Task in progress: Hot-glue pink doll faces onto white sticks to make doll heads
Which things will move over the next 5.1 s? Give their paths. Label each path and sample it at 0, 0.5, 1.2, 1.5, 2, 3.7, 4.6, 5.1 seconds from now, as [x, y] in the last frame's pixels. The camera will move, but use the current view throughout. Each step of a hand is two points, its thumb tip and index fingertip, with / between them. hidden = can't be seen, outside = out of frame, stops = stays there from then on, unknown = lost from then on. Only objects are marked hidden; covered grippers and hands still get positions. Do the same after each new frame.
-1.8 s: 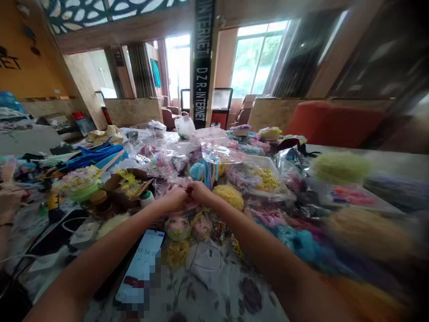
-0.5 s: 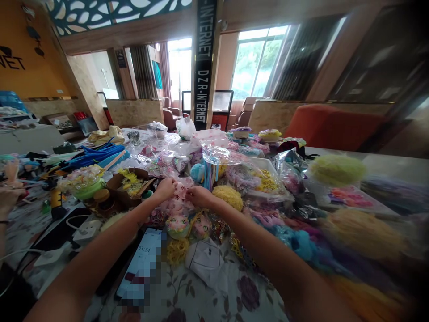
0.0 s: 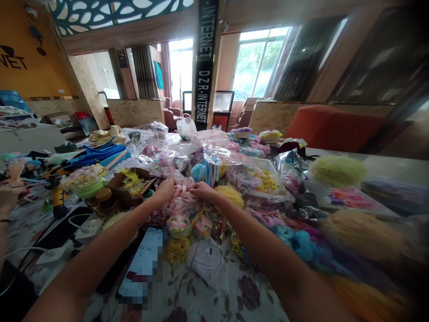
left hand: [179, 187]/[178, 184] [180, 189]/[179, 190] [185, 187]/[189, 186] [187, 189]/[186, 189] [188, 188]/[188, 182] [185, 177]/[183, 179] [180, 190]/[180, 191] [165, 200]/[166, 198]
right hand: [187, 195]/[189, 193] [187, 197]/[189, 195] [187, 188]/[189, 182] [187, 190]/[188, 185] [192, 179]/[193, 176] [191, 176]/[193, 174] [189, 179]/[191, 177] [178, 187]/[176, 188]

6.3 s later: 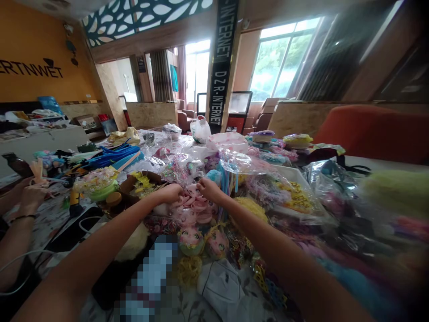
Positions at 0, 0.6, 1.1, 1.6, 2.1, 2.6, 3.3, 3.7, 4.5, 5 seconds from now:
clear plastic bag of pink doll faces: [191, 207] [188, 210] [189, 213] [189, 209] [187, 208] [187, 210] [185, 209] [185, 209] [200, 214] [200, 214]
left hand: [185, 199]/[184, 198] [190, 190]/[189, 191] [188, 200]/[187, 195] [187, 191]/[183, 191] [186, 188]/[184, 189] [189, 188]/[187, 189] [192, 197]/[190, 194] [179, 199]/[182, 190] outside/[226, 300] outside
right hand: [195, 186]/[197, 186] [188, 195]/[190, 186] [193, 199]/[192, 199] [192, 198]/[194, 198] [193, 198]/[191, 192] [181, 198]/[185, 189] [190, 209]/[185, 201] [197, 189]/[196, 190] outside outside

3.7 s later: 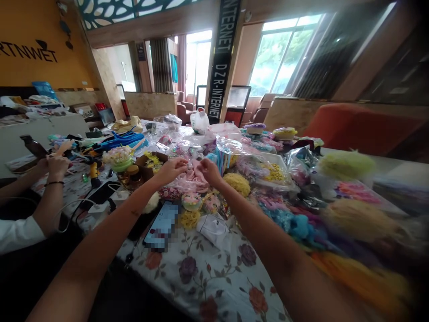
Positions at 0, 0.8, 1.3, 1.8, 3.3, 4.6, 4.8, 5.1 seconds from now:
pink doll face: hidden [274, 306] [252, 285] [251, 278] [260, 277] [240, 234] stops
black-handled scissors: hidden outside outside outside outside [281, 260] [281, 262] [278, 263]
clear plastic bag of pink doll faces: [189, 182] [199, 181] stops
left hand: [186, 169]/[188, 164] [218, 250]/[219, 237] [242, 290]/[243, 265] [223, 258]/[228, 248] [269, 278]/[270, 279] [253, 241]/[244, 236] [255, 247]/[248, 241] [252, 243]/[246, 237]
right hand: [199, 165]/[198, 166] [290, 306]/[278, 293] [255, 298]/[262, 268] [260, 292]/[259, 263] outside [281, 266]/[295, 275] [277, 268]/[293, 276] [277, 269]/[291, 277]

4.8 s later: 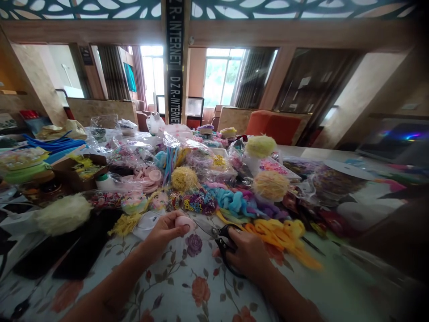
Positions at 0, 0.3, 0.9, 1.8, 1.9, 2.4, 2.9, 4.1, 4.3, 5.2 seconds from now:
pink doll face: [183, 223] [183, 222] [187, 244] [190, 237] [185, 228] [181, 221] [181, 224] [186, 224] [187, 226] [186, 218]
left hand: [189, 227]/[186, 225] [189, 225]/[187, 222] [141, 219]/[123, 207] [196, 247]/[190, 235] [195, 235]/[188, 228] [189, 224]/[183, 217] [191, 229]/[185, 221] [193, 229]/[189, 220] [194, 233]/[189, 221] [186, 216]/[189, 213]

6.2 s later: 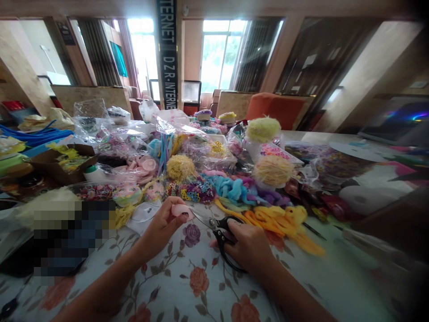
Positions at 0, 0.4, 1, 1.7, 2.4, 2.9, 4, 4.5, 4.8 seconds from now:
pink doll face: [182, 212] [181, 213] [166, 195] [174, 203] [181, 210] [181, 212] [184, 209] stops
black-handled scissors: [220, 229] [221, 231] [227, 235] [214, 239] stops
white hot glue gun: hidden hidden hidden outside outside [259, 273] [224, 272] stops
left hand: [187, 214]/[185, 207] [186, 213]/[184, 207] [164, 193]/[163, 193] [180, 203]/[174, 197] [183, 212]/[181, 209] [182, 209]/[182, 206] [186, 216]/[185, 215] [186, 221]/[186, 215] [187, 221]/[186, 216]
right hand: [217, 233]/[231, 242] [217, 235]/[233, 245] [230, 237]/[232, 235] [348, 258]/[345, 253] [396, 293]/[401, 316] [235, 262]/[228, 270] [210, 272]/[205, 263] stops

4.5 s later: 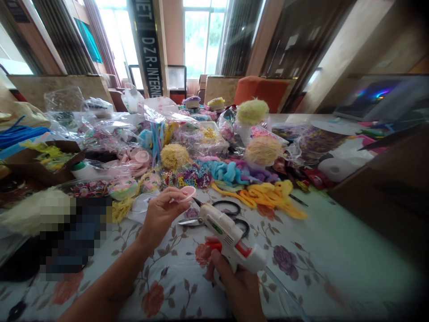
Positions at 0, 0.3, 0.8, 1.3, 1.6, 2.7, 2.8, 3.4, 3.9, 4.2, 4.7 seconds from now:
pink doll face: [186, 192] [186, 193] [180, 192] [177, 195] [177, 195] [177, 196] [177, 196] [178, 197] [177, 191] [183, 193] [200, 208]
white hot glue gun: [231, 238] [231, 238] [229, 238] [225, 239] [224, 238] [223, 239] [223, 239] [223, 239] [232, 237] [256, 235] [248, 219]
left hand: [188, 204]/[187, 200] [189, 204]/[187, 200] [186, 203]/[188, 202] [184, 206]/[186, 205] [183, 206]/[187, 205] [183, 208]/[189, 207] [182, 208]/[189, 208] [184, 209]/[191, 208] [182, 199]/[182, 196] [182, 197]/[181, 197] [190, 212]/[200, 206]
right hand: [216, 244]/[208, 239] [215, 244]/[208, 240] [212, 243]/[206, 248] [208, 244]/[203, 275] [207, 244]/[213, 288] [207, 245]/[213, 287] [207, 245]/[212, 287] [206, 247]/[209, 283] [216, 241]/[212, 261] [232, 229]/[226, 228] [212, 219]/[220, 203]

